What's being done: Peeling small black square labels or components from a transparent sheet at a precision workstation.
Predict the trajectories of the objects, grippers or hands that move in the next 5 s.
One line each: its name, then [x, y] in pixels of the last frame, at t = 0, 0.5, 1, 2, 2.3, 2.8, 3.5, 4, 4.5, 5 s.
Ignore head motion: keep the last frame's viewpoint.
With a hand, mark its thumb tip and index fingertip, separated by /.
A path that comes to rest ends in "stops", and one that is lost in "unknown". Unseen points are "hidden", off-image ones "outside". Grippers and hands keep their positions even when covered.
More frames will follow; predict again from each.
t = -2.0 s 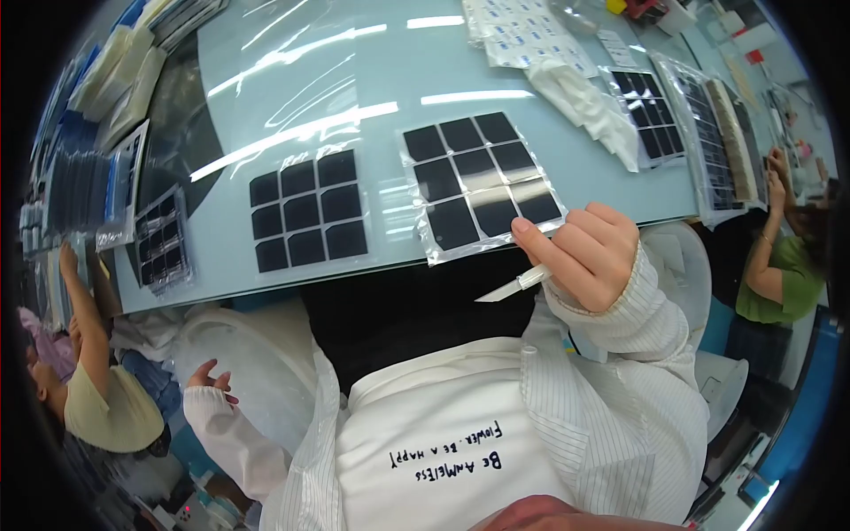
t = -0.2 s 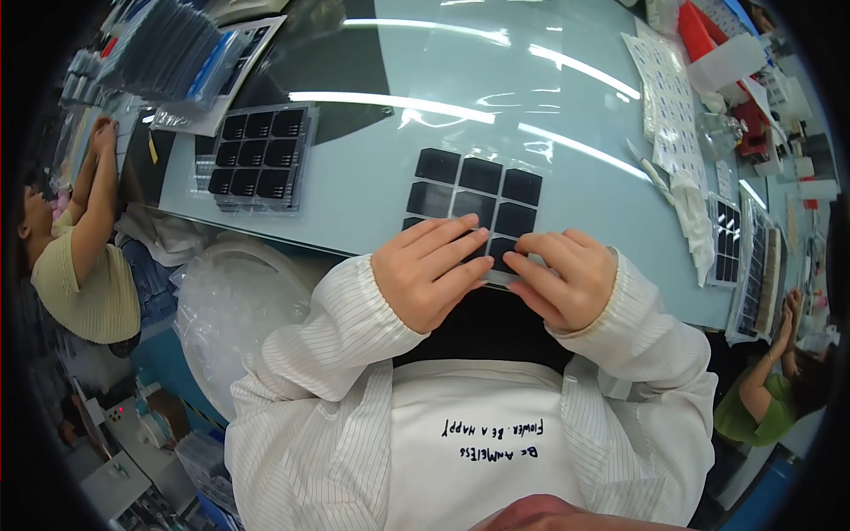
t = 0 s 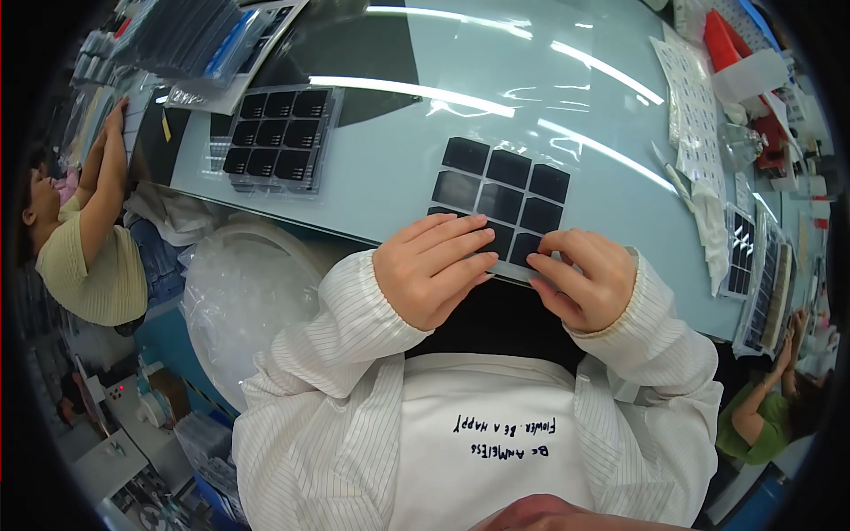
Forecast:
clear sheet of black squares with white print: [280, 135] [280, 135] [280, 135] [277, 137] [266, 122] [293, 132] [556, 261] [623, 269] [630, 247] [613, 247]
left hand: [476, 271]/[491, 254] [476, 276]/[487, 247] [300, 185]/[295, 151] [290, 183]/[291, 161] [243, 161]/[242, 150] [259, 138]/[258, 136] [571, 341]/[596, 324] [561, 254]/[575, 183] [558, 228]/[587, 190] [552, 231]/[576, 209]
right hand: [543, 277]/[538, 260] [549, 286]/[546, 274] [559, 295]/[565, 290] [579, 285]/[585, 284] [578, 284]/[584, 283] [566, 288]/[573, 286] [603, 293]/[585, 283] [656, 298]/[646, 283] [705, 260]/[714, 242] [611, 196]/[611, 177]

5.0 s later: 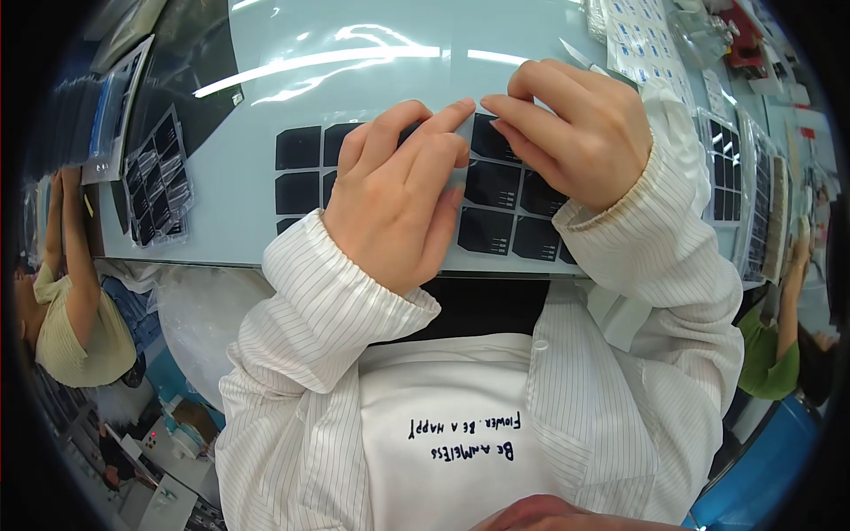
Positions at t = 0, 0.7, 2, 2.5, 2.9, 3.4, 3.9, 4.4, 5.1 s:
bunch of clear film scraps: hidden hidden hidden [514, 186] [613, 293] [586, 313] [560, 331] [536, 346] [555, 234]
left hand: [437, 191]/[457, 158] [438, 197]/[454, 167] [429, 188]/[478, 110] [433, 189]/[467, 134] [440, 189]/[485, 111] [445, 190]/[487, 109] [444, 194]/[486, 111] [441, 195]/[483, 114] [439, 195]/[485, 118]
right hand: [515, 124]/[502, 100] [518, 140]/[503, 121] [510, 180]/[487, 146] [545, 230]/[532, 201] [572, 293]/[605, 274] [521, 226]/[503, 204] [524, 254]/[487, 204] [544, 336]/[542, 326] [575, 123]/[559, 106]

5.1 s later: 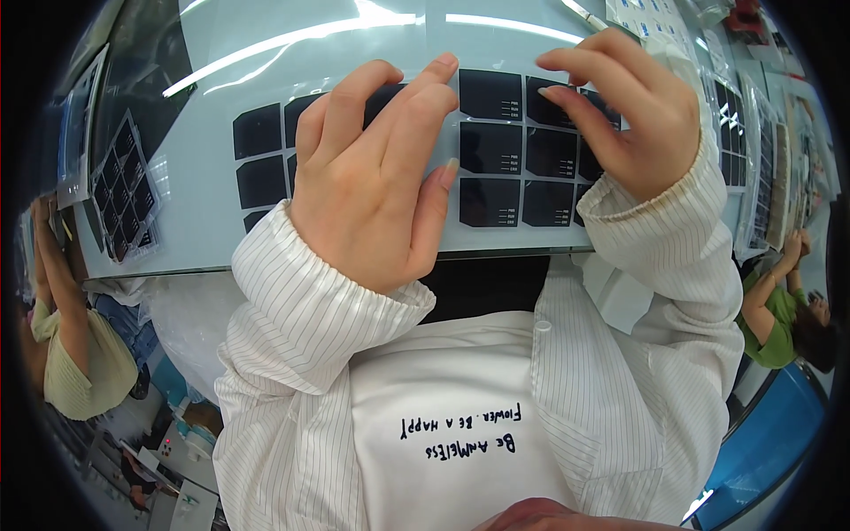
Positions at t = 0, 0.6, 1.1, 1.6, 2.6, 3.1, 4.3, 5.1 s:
bunch of clear film scraps: [557, 204] [557, 102] [708, 197] [703, 201] [692, 210] hidden hidden hidden
right hand: [574, 77]/[554, 58] [588, 128]/[589, 106] [684, 193]/[710, 200] [615, 113]/[601, 87] [658, 180]/[668, 192] [560, 168]/[535, 134] [604, 158]/[595, 137] [612, 166]/[600, 141]

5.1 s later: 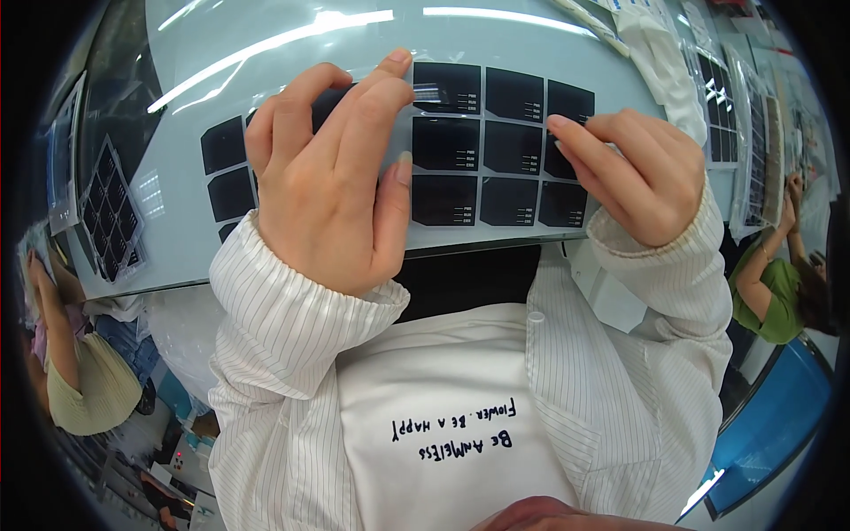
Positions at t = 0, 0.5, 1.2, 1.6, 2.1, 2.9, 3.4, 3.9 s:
bunch of clear film scraps: hidden [577, 160] [679, 213] hidden hidden [669, 277] hidden hidden
left hand: [373, 167]/[420, 66] [372, 168]/[413, 66] [371, 160]/[413, 63] [373, 161]/[410, 61] [375, 161]/[408, 64] [375, 160]/[409, 70] [367, 159]/[397, 80] [367, 159]/[393, 82]
right hand: [589, 148]/[571, 121] [606, 168]/[598, 160] [640, 207]/[673, 215] [540, 200]/[507, 166] [527, 211]/[512, 185] [662, 293]/[669, 263] [587, 190]/[586, 178] [572, 196]/[555, 173]

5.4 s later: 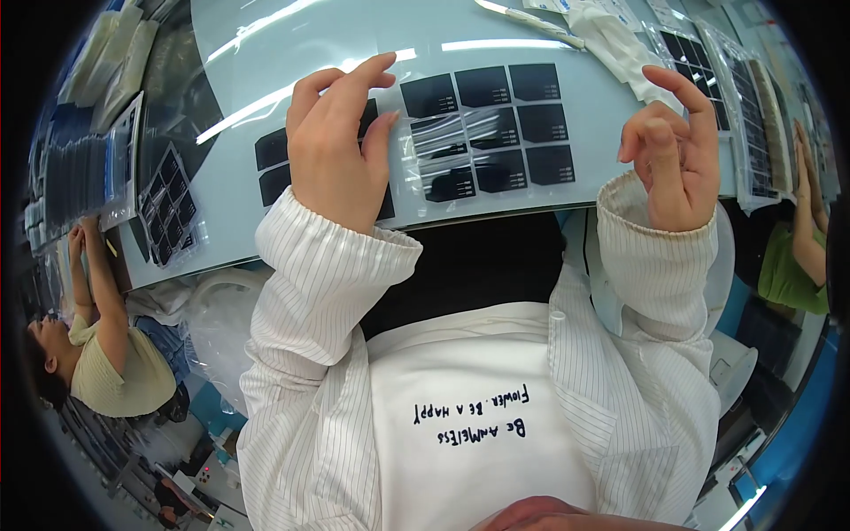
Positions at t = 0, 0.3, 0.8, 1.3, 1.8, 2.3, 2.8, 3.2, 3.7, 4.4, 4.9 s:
white wiping cloth: [616, 49] [616, 49] [616, 49] [616, 49] [616, 49] [616, 49] [614, 48] [648, 57] [669, 68] [684, 39] [715, 19]
bunch of clear film scraps: [657, 139] [647, 132] [468, 260] [419, 303] hidden hidden hidden hidden hidden hidden hidden
left hand: [384, 114]/[397, 64] [377, 116]/[377, 68] [448, 291]/[442, 245] [391, 317]/[392, 305] [217, 337]/[208, 336] [210, 341]/[209, 343] [178, 232]/[168, 227] [313, 219]/[312, 212] [364, 217]/[365, 211] [391, 229]/[394, 224] [387, 234]/[390, 229]
right hand: [657, 123]/[644, 72] [650, 160]/[636, 89] [480, 276]/[449, 227] [422, 332]/[393, 265] [509, 252]/[486, 213] [656, 153]/[653, 136] [622, 30]/[623, 16] [664, 26]/[663, 14] [684, 42]/[668, 29] [723, 4]/[690, 5] unknown

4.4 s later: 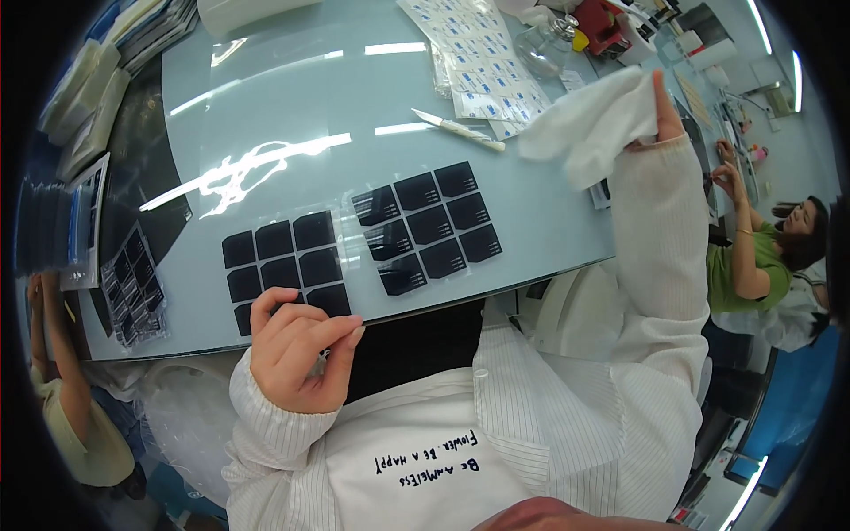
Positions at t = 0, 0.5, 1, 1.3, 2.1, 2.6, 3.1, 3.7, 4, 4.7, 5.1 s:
white wiping cloth: [595, 122] [622, 98] [612, 62] [590, 28] [489, 100] [391, 188] [427, 189] [509, 179] [506, 172] [450, 218] [518, 207]
left hand: [348, 323]/[352, 320] [344, 327]/[349, 324] [347, 326]/[352, 323] [338, 326]/[342, 322] [390, 308]/[354, 213] [379, 303]/[356, 224] [378, 308]/[349, 262] [379, 306]/[349, 266] [379, 307]/[358, 237] [377, 300]/[349, 255] [378, 301]/[351, 261]
right hand: [637, 73]/[605, 81] [681, 72]/[672, 57] [629, 41]/[611, 32] [596, 49]/[586, 26] [582, 51]/[583, 32] [434, 206]/[373, 181] [458, 201]/[428, 189] [538, 189]/[520, 179] [526, 185]/[505, 170] [485, 228]/[462, 220] [553, 221]/[530, 210]

